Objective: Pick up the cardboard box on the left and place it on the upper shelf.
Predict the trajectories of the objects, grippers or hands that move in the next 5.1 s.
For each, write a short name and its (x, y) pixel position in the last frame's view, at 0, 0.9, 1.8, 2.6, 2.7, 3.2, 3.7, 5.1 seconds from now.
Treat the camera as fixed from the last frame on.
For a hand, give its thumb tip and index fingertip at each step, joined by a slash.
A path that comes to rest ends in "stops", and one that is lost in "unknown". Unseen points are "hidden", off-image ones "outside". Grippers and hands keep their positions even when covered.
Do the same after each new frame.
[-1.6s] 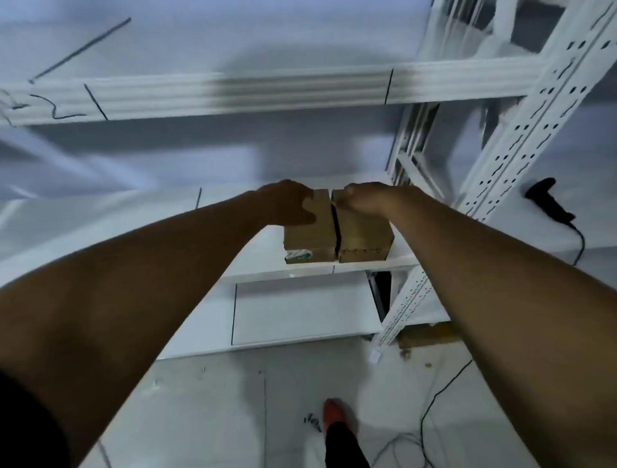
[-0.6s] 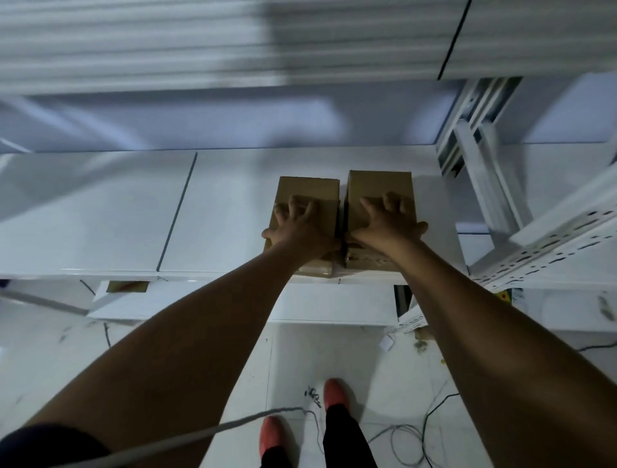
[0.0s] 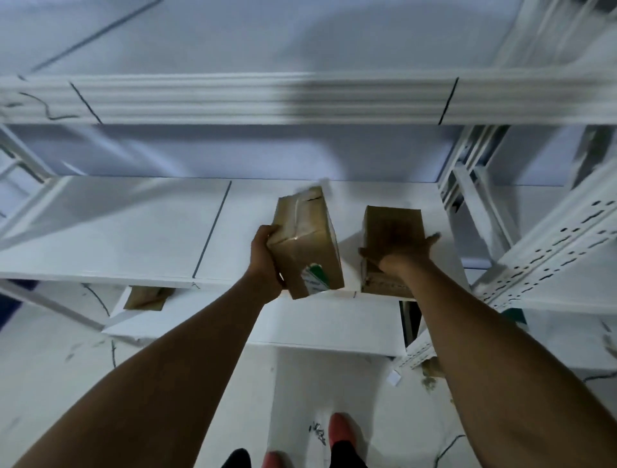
cardboard box with green and white tape: (306, 243) (312, 206) (309, 214) (285, 216) (281, 219) (228, 239) (39, 191) outside
left hand: (277, 226)/(299, 236) (271, 208)/(285, 209) (275, 226)/(284, 218) (248, 241)/(253, 216) (241, 247)/(247, 217) (183, 271)/(196, 234) outside/(36, 208) outside
right hand: (363, 248)/(387, 228) (333, 203)/(338, 188) (330, 213)/(336, 193) (305, 228)/(319, 198) (301, 234)/(317, 202) (247, 259)/(277, 214) (55, 206)/(112, 142) outside

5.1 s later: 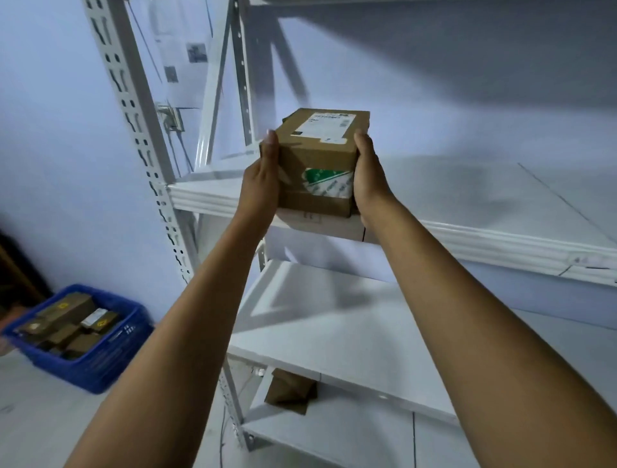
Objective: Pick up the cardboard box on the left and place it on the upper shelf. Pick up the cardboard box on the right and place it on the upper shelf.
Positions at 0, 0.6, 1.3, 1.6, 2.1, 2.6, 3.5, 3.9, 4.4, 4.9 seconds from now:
cardboard box with green and white tape: (319, 162) (317, 161) (388, 171) stops
left hand: (271, 132)/(290, 152) (279, 125)/(268, 143) outside outside outside outside outside outside outside outside
right hand: (355, 126)/(337, 145) (372, 138)/(353, 155) outside outside outside outside outside outside outside outside

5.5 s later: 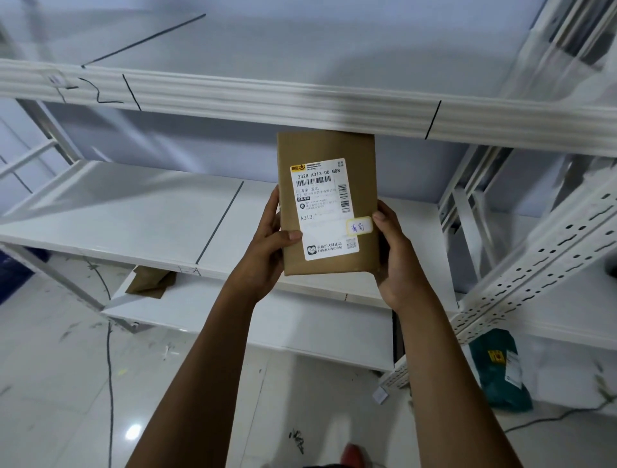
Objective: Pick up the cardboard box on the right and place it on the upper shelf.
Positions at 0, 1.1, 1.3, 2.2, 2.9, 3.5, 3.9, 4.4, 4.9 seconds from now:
cardboard box with handwritten numbers: (329, 203) (315, 207) (310, 206) (166, 202) outside outside (60, 6) outside (54, 4)
left hand: (306, 242)/(291, 196) (286, 244)/(276, 200) (280, 244)/(271, 199) (126, 252)/(117, 203) outside outside outside outside outside
right hand: (371, 214)/(362, 200) (356, 220)/(349, 204) (353, 221)/(347, 204) (214, 211)/(210, 189) outside/(0, 34) outside outside outside outside/(85, 5)

